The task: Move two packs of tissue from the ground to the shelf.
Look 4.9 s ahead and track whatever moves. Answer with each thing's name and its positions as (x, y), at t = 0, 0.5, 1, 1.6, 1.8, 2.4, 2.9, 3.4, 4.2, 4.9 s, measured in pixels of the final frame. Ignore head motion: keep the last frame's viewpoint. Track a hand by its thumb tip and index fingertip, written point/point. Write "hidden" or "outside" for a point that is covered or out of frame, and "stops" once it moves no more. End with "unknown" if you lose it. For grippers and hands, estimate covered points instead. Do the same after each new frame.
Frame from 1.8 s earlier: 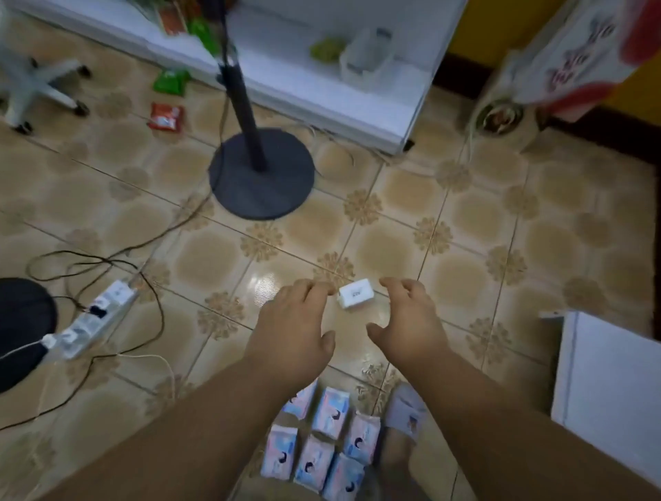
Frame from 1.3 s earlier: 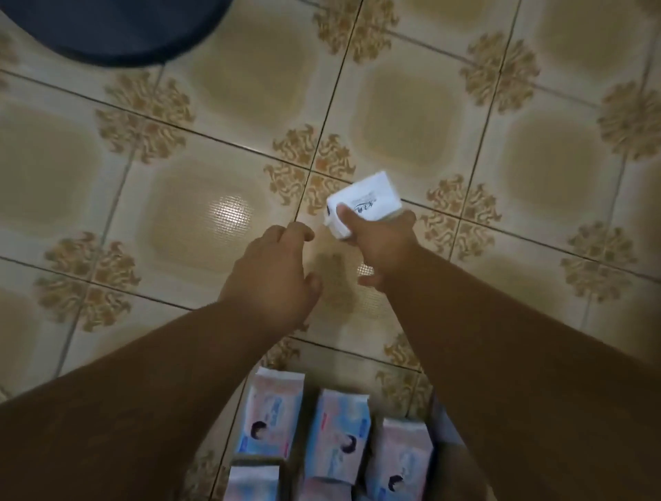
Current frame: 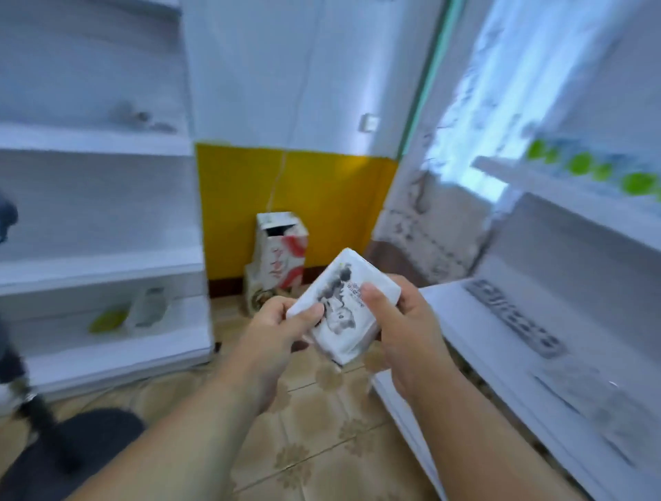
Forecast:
white tissue pack with cat print: (344, 305) hidden hidden outside outside outside stops

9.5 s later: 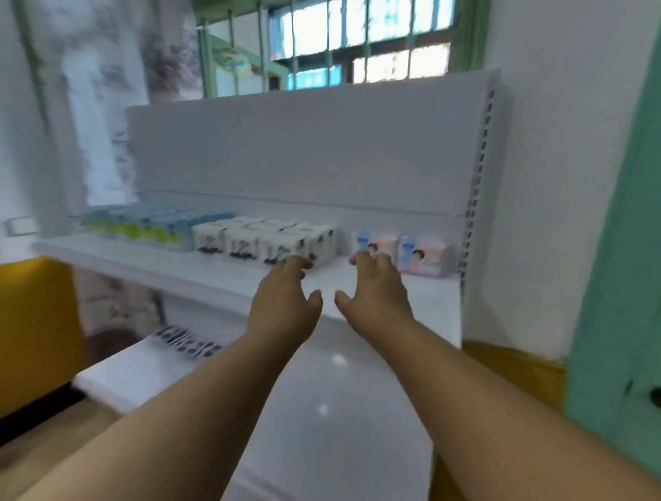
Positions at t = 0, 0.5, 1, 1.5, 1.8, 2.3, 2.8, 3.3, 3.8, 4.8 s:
pink and blue tissue pack: outside outside outside outside outside outside outside outside outside (354, 268)
pink and blue tissue pack: outside outside outside outside outside outside outside outside (61, 382) (406, 274)
left hand: (320, 290)/(310, 262) outside outside outside outside outside outside outside outside (356, 271)/(359, 243)
right hand: (336, 291)/(352, 260) outside outside outside outside outside outside outside (37, 450)/(122, 352) (421, 289)/(421, 246)

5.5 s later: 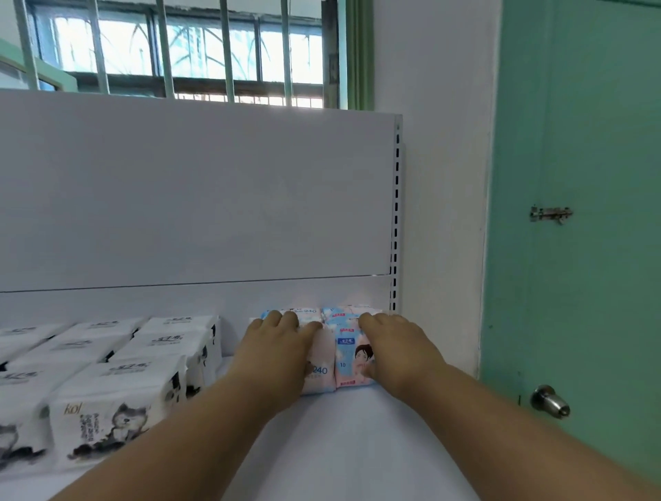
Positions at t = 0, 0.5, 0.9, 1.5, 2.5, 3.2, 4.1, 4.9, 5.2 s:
pink and blue tissue pack: (314, 358) (290, 335) stops
pink and blue tissue pack: (354, 353) (358, 330) stops
pink and blue tissue pack: hidden hidden hidden hidden hidden hidden hidden (322, 465) (295, 361)
pink and blue tissue pack: hidden hidden hidden hidden hidden hidden hidden outside (419, 370)
left hand: (315, 352)/(319, 307) (311, 377)/(292, 333) unknown
right hand: (363, 361)/(359, 320) (350, 374)/(339, 313) unknown

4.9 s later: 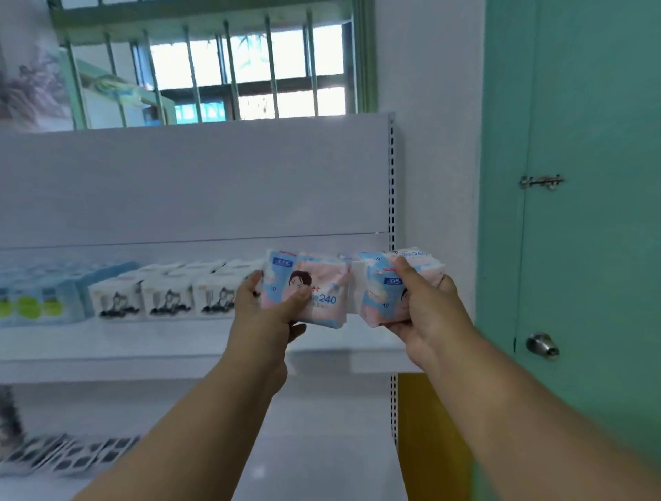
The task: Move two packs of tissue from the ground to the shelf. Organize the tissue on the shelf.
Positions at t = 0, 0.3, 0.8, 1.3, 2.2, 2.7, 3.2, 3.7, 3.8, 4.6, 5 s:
pink and blue tissue pack: (320, 274) (320, 274) (320, 274) (320, 274) (325, 276) (324, 272) (326, 269) (325, 257) stops
pink and blue tissue pack: (367, 272) (367, 272) (367, 272) (367, 272) (372, 270) (368, 268) (366, 261) (346, 247) stops
pink and blue tissue pack: (306, 289) (308, 268) (319, 290) stops
pink and blue tissue pack: (401, 287) (369, 268) (363, 284) (368, 283) (368, 283) (368, 283) (368, 283) (372, 290) (371, 289) (376, 294) (376, 294)
left hand: (307, 292)/(271, 275) (308, 268)/(302, 259) (325, 292)/(304, 256) (286, 238)/(293, 251) (300, 244)/(311, 259) (303, 248)/(313, 261) (308, 255)/(311, 262) (332, 298)/(336, 260) (339, 295)/(338, 258) (332, 253)/(332, 247) (336, 264)/(338, 257)
right hand: (391, 258)/(400, 259) (361, 246)/(380, 262) (354, 280)/(370, 283) (405, 239)/(374, 259) (398, 241)/(372, 258) (393, 241)/(378, 257) (382, 239)/(372, 257) (353, 291)/(356, 258) (349, 291)/(354, 255) (354, 252)/(358, 246) (357, 264)/(347, 254)

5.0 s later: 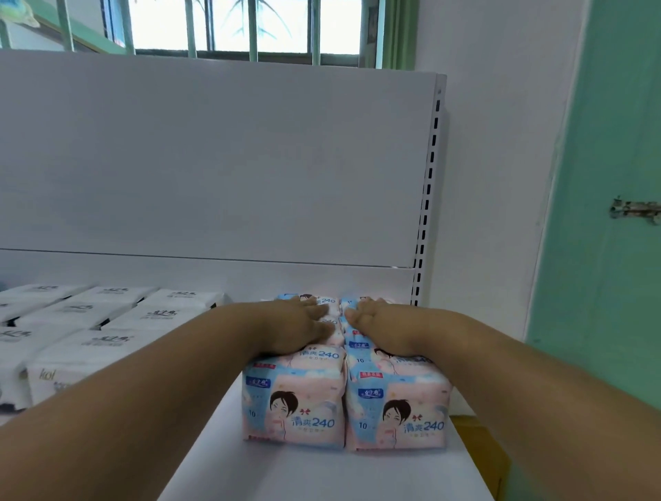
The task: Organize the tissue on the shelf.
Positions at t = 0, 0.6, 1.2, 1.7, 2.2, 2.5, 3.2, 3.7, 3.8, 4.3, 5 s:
pink and blue tissue pack: (294, 399) (312, 390) (295, 395) (292, 400) (292, 400) (292, 400) (292, 400) (292, 400) (292, 400) (292, 400) (307, 402)
left hand: (326, 331)/(330, 311) (324, 406)/(327, 324) (304, 422)/(303, 360) (233, 296)/(271, 319) (259, 284)/(293, 311) (263, 290)/(292, 316) (330, 337)/(327, 309) (381, 329)/(363, 298) (387, 336)/(365, 302) (381, 339)/(382, 305) (325, 436)/(344, 320)
right hand: (362, 329)/(346, 305) (362, 445)/(353, 320) (371, 402)/(376, 340) (468, 301)/(411, 333) (433, 288)/(394, 315) (432, 288)/(392, 314) (362, 296)/(379, 306) (434, 291)/(386, 316) (431, 290)/(384, 313) (455, 293)/(407, 311) (382, 407)/(404, 328)

